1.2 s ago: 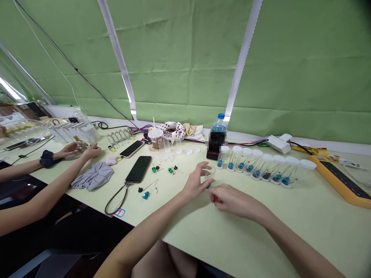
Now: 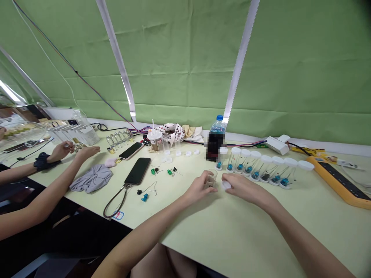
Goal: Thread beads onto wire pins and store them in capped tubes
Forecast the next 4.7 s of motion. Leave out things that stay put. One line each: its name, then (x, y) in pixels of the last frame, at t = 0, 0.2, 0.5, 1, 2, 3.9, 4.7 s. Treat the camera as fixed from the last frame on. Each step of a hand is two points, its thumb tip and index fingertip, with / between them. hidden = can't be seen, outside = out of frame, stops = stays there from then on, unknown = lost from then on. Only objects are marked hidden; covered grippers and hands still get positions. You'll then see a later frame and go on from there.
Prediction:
clear plastic tube: (213, 180) (217, 181) (215, 180) (214, 181) (210, 178) (306, 179) (306, 179)
white tube cap: (227, 185) (225, 178) (224, 176) (223, 177) (216, 175) (319, 170) (319, 170)
white tube cap: (188, 154) (188, 154) (188, 154) (188, 154) (188, 154) (188, 154) (206, 173)
left hand: (218, 191)/(215, 177) (219, 192)/(219, 178) (218, 189)/(219, 173) (218, 188)/(219, 175) (211, 183)/(213, 173) (199, 169)/(201, 166) (185, 153)/(181, 147)
right hand: (231, 190)/(226, 187) (227, 182)/(221, 176) (227, 178)/(219, 172) (228, 178)/(217, 172) (216, 176)/(217, 176) (286, 185)/(282, 177) (190, 161)/(186, 155)

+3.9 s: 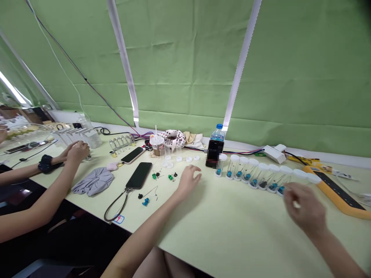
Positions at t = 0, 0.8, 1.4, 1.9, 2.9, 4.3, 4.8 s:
clear plastic tube: (179, 152) (185, 157) (208, 181) (213, 178) stops
white tube cap: (189, 159) (207, 179) (221, 195) (218, 194) (216, 188) (225, 193) (225, 193)
left hand: (200, 174)/(201, 171) (187, 159)/(183, 153) (213, 190)/(208, 184) (202, 182)/(201, 168) (184, 177)/(182, 179) (195, 186)/(198, 190) (207, 204)/(208, 203)
right hand: (284, 192)/(280, 184) (191, 167)/(187, 161) (222, 198)/(219, 196) (226, 197)/(221, 190) (216, 190)/(215, 184) (211, 213)/(202, 202) (224, 204)/(221, 205)

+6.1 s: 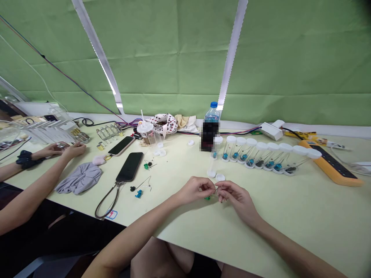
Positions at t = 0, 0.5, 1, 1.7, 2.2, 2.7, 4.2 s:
black bead: (207, 185) (207, 185) hidden hidden hidden (205, 193) (204, 185)
wire pin: (216, 188) (224, 184) (228, 181) (228, 180) (228, 180) (228, 181) (222, 185)
left hand: (216, 192)/(216, 193) (206, 182)/(209, 179) (208, 185)/(208, 186) (210, 184)/(209, 185) (208, 200)/(209, 193) (205, 197)/(210, 198) (165, 162)/(167, 163)
right hand: (221, 190)/(215, 187) (229, 182)/(226, 189) (232, 179)/(229, 184) (234, 179)/(229, 183) (235, 178)/(229, 182) (232, 179)/(230, 186) (226, 184)/(225, 190)

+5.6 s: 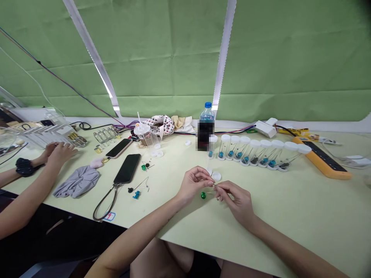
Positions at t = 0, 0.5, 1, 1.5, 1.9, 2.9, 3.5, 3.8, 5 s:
green bead: (203, 195) (203, 195) (203, 195) (203, 195) (203, 195) (204, 188) (203, 181) (202, 179) (200, 175)
left hand: (214, 183)/(209, 176) (212, 192)/(213, 189) (211, 191)/(213, 188) (209, 186)/(208, 182) (210, 185)/(210, 180) (206, 193)/(207, 189) (206, 186)/(207, 181) (206, 184)/(205, 179) (204, 180)/(203, 174)
right hand: (220, 191)/(216, 191) (228, 189)/(222, 190) (226, 189)/(221, 191) (218, 187)/(214, 188) (215, 188)/(213, 190) (221, 181)/(222, 183) (219, 182)/(215, 187) (221, 182)/(217, 187) (224, 191)/(220, 196)

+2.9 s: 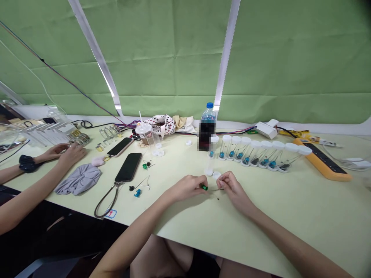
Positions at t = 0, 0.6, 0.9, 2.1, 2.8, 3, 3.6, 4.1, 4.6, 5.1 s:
green bead: (205, 188) (204, 181) (203, 178) (202, 175) (217, 196) (217, 196) (217, 195) (217, 195) (217, 193) (207, 179)
wire pin: hidden hidden hidden hidden (220, 187) (220, 187) (221, 186) (221, 186) (219, 184) (207, 169)
left hand: (207, 193)/(208, 189) (207, 185)/(208, 181) (207, 184)/(206, 179) (205, 179)/(204, 174) (223, 208)/(221, 198) (222, 208)/(221, 198) (222, 203)/(222, 195) (221, 202)/(223, 194) (220, 201)/(221, 193) (211, 183)/(212, 176)
right hand: (221, 181)/(222, 183) (220, 181)/(216, 187) (221, 182)/(218, 186) (224, 191)/(220, 196) (223, 184)/(224, 186) (224, 182)/(224, 185) (225, 183)/(225, 185) (224, 183)/(224, 185) (223, 185)/(221, 185) (222, 182)/(215, 176)

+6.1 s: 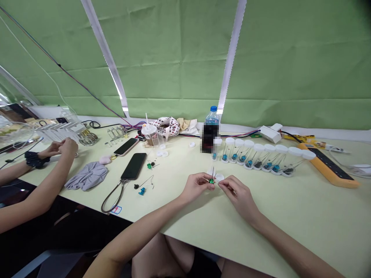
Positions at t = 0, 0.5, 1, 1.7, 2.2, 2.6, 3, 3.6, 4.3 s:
left hand: (216, 187)/(216, 180) (216, 187)/(215, 182) (217, 189)/(216, 184) (217, 190)/(215, 185) (217, 191)/(215, 186) (218, 190)/(217, 186) (217, 187)/(217, 190) (214, 182)/(213, 185) (213, 182)/(213, 186)
right hand: (222, 186)/(220, 188) (224, 186)/(218, 185) (228, 188)/(221, 185) (228, 189)/(221, 186) (226, 189)/(220, 188) (224, 187)/(219, 190) (222, 185)/(218, 188) (230, 189)/(220, 185) (226, 188)/(219, 188)

